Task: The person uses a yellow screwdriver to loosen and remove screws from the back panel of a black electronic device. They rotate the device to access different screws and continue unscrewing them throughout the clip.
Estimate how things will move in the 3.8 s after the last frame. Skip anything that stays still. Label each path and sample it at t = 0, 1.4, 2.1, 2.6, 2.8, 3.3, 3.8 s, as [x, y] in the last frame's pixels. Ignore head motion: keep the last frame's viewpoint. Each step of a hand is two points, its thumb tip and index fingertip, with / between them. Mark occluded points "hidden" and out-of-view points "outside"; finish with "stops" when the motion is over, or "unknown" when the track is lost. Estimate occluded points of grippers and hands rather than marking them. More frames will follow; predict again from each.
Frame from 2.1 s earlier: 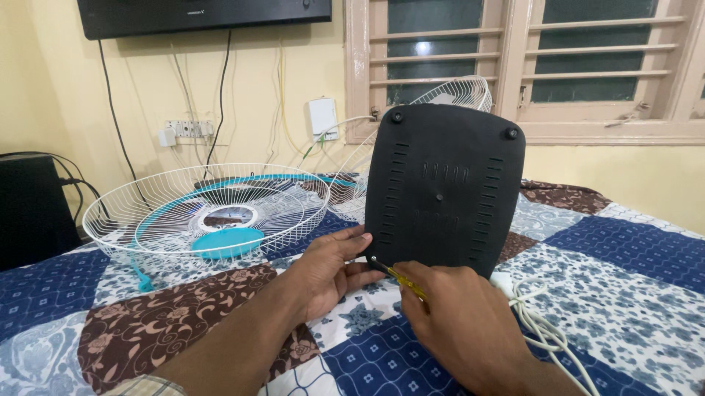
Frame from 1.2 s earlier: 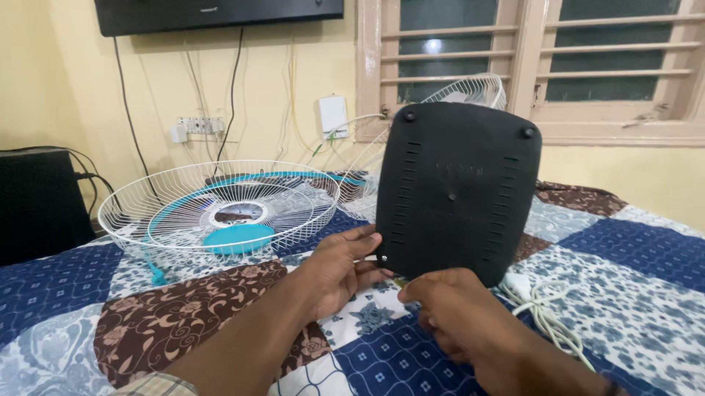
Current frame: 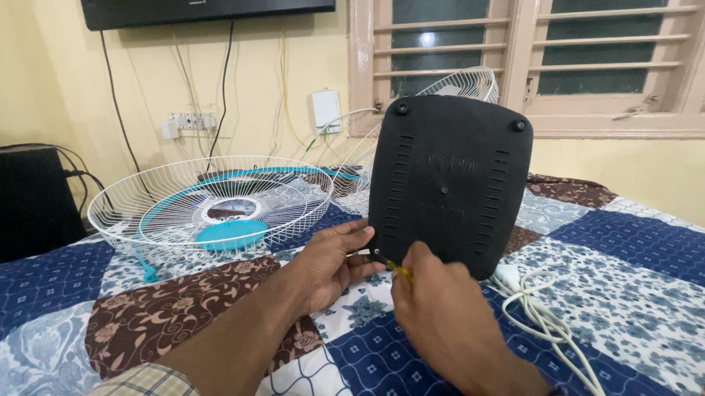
yellow screwdriver: [401, 271] [410, 265] [399, 262] [415, 269] [428, 252] [410, 259] [409, 257]
left hand: [370, 230]/[380, 228] [371, 254]/[377, 225] stops
right hand: [398, 279]/[414, 284] [418, 283]/[423, 272] [396, 260]/[413, 272] [433, 269]/[430, 282] [433, 264]/[433, 256] [426, 275]/[417, 261] [424, 273]/[415, 260]

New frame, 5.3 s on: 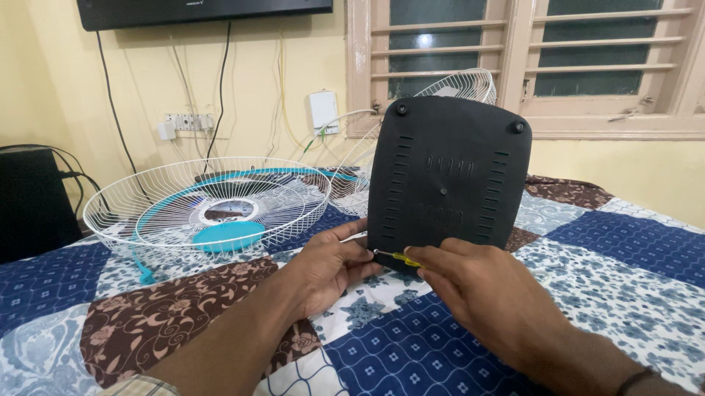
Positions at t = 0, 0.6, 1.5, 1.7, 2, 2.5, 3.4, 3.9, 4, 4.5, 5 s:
yellow screwdriver: [409, 260] [389, 254] [425, 241] [408, 261] [407, 260] [405, 259] [434, 257] [409, 257] [407, 257] [393, 256] [404, 265]
right hand: [426, 276]/[415, 260] [394, 262]/[408, 271] [434, 255]/[435, 252] [411, 269]/[403, 255] [421, 274]/[412, 260] [415, 272]/[408, 252] [452, 252]/[434, 272] [423, 272]/[415, 259] [423, 273]/[412, 256] [405, 269]/[415, 271] [414, 267]/[413, 296]

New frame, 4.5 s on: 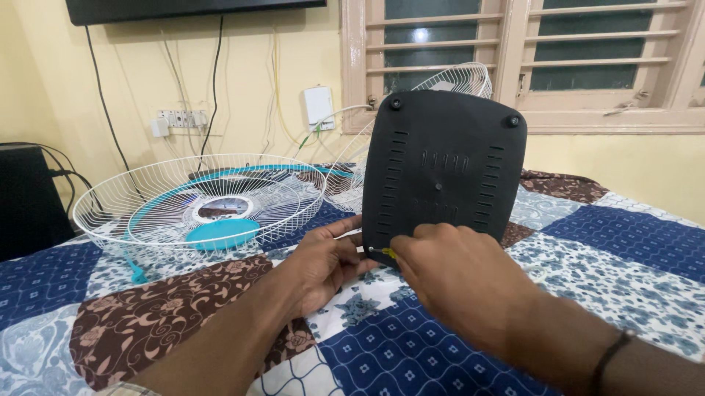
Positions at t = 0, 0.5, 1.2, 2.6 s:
yellow screwdriver: [390, 253] [401, 262] [420, 231] [395, 267]
table fan with black base: [438, 186] [438, 186] [424, 185] [431, 187]
left hand: [359, 257]/[373, 222] [358, 257]/[366, 222] [334, 248]/[337, 201] [361, 258]/[366, 242]
right hand: [402, 266]/[412, 267] [411, 264]/[410, 293] [445, 255]/[437, 241] [406, 282]/[406, 267]

